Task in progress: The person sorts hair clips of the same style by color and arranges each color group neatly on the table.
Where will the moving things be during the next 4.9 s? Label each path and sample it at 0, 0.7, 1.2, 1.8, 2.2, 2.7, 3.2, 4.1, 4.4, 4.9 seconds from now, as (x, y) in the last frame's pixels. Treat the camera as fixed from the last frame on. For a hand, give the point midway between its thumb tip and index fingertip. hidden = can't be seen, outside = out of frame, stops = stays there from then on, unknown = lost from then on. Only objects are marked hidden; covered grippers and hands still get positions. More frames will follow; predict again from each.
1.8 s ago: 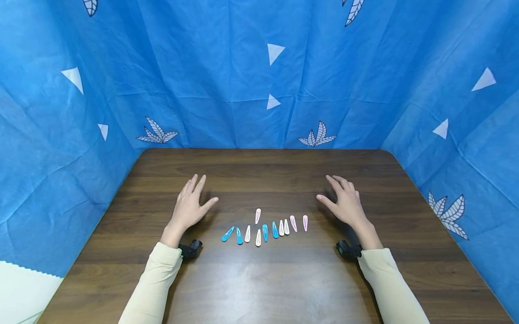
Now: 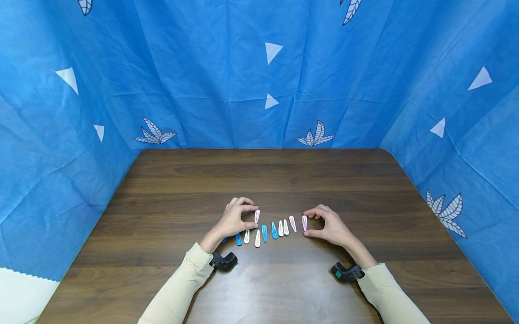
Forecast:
pink hair clip: (257, 216) (256, 215) (251, 205) (244, 182) stops
pink hair clip: (304, 222) (304, 221) (297, 208) (269, 182) (259, 180) (252, 182) stops
left hand: (257, 218) (257, 218) (251, 207) (244, 184) stops
right hand: (304, 226) (304, 225) (296, 210) (269, 183) (258, 180) (250, 183) (250, 185) (255, 184) (268, 189) (290, 209)

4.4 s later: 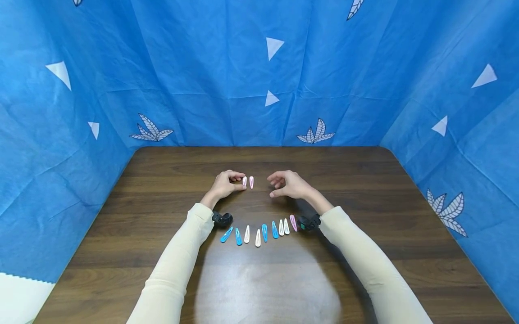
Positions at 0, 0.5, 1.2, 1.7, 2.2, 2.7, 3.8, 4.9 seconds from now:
pink hair clip: (293, 222) (293, 222) (294, 222) (293, 223) (293, 223) (287, 205) (262, 180) (260, 182)
right hand: (269, 188) (292, 209) (293, 226) (292, 226) (292, 226) (286, 207) (259, 182) (257, 185)

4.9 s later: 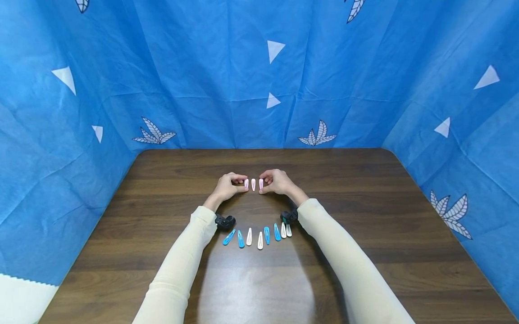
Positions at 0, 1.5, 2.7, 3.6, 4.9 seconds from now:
cream hair clip: (283, 231) (283, 231) (283, 231) (283, 230) (257, 207)
cream hair clip: (289, 230) (289, 230) (289, 230) (289, 229) (278, 207)
left hand: (246, 184) (242, 198) (284, 227) (285, 232) (258, 208)
right hand: (259, 186) (281, 210) (289, 229) (287, 231) (277, 209)

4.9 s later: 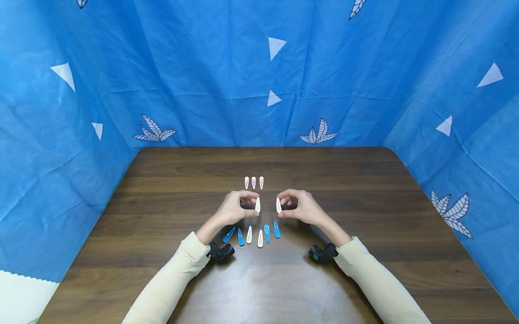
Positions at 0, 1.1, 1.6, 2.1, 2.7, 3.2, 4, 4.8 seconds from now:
cream hair clip: (258, 205) (244, 196) stops
cream hair clip: (278, 205) (255, 197) stops
left hand: (258, 206) (244, 198) (245, 199) (246, 199) (245, 198) (244, 204) (244, 208) (245, 196)
right hand: (277, 208) (253, 200) (253, 201) (253, 200) (255, 199) (264, 209) (265, 221) (265, 236)

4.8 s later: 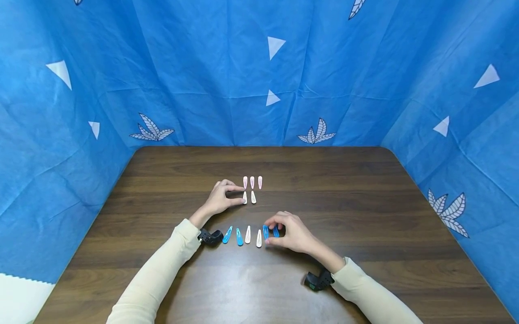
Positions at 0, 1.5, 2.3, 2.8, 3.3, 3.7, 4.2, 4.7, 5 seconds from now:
cream hair clip: (259, 238) (262, 228) (261, 194) stops
right hand: (264, 236) (260, 230) (260, 196) (259, 198) (259, 198) (262, 199) (255, 221) (247, 235) (246, 238)

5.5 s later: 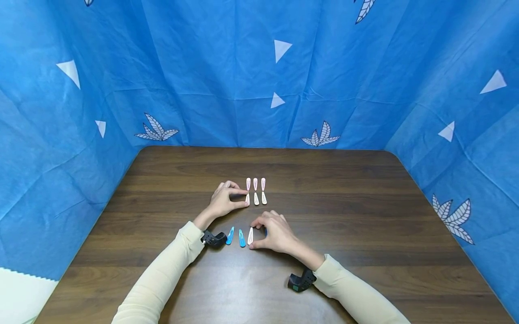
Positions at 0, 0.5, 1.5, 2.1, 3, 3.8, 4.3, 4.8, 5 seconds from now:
cream hair clip: (251, 236) (250, 235) (272, 197) stops
right hand: (249, 240) (249, 239) (271, 199) (272, 196) (271, 198) (274, 199) (277, 206) (262, 219) (253, 225)

